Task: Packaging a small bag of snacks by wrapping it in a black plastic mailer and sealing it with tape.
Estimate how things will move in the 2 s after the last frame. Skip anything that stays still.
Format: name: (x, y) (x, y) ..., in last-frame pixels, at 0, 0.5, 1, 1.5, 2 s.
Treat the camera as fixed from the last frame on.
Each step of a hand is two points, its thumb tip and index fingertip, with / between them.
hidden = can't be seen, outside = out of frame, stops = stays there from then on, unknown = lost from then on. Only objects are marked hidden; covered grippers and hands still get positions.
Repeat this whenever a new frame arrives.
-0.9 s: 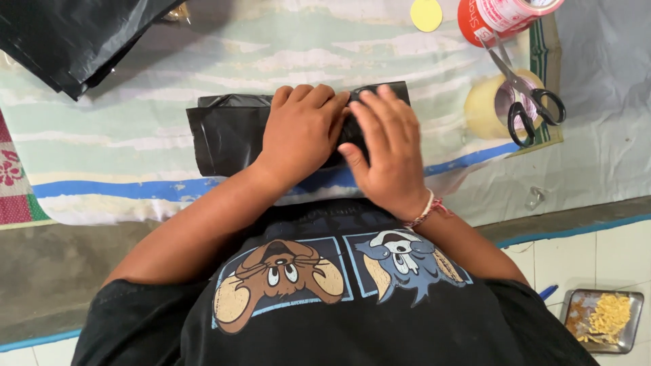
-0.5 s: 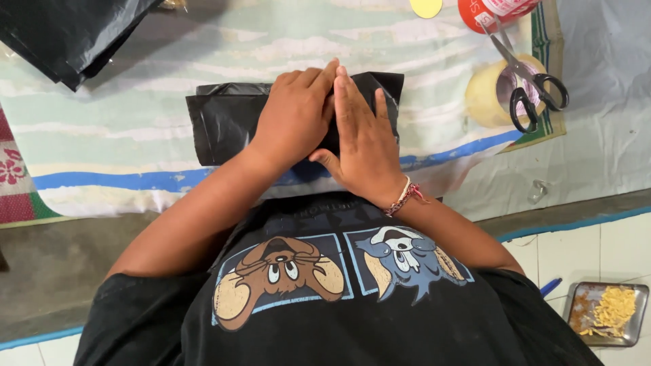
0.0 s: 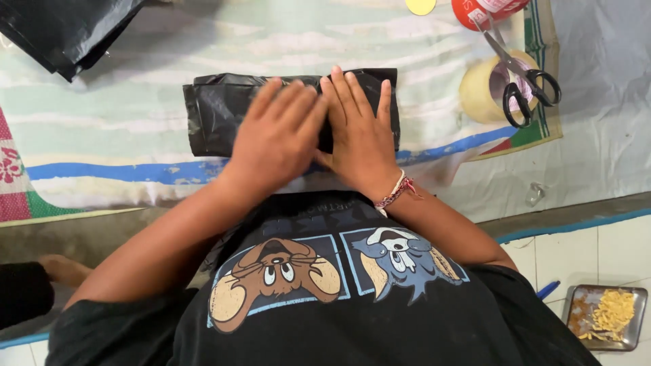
black-handled scissors: (519, 72) (519, 72) (526, 75) (522, 73) (534, 87)
left hand: (313, 123)/(324, 99) (339, 168)/(326, 97) (341, 149)/(322, 84) (325, 110)/(309, 68) (328, 81)/(312, 42)
right hand: (306, 147)/(325, 81) (316, 166)/(356, 77) (536, 101)/(540, 85) (517, 103)/(541, 82) (531, 109)/(552, 101)

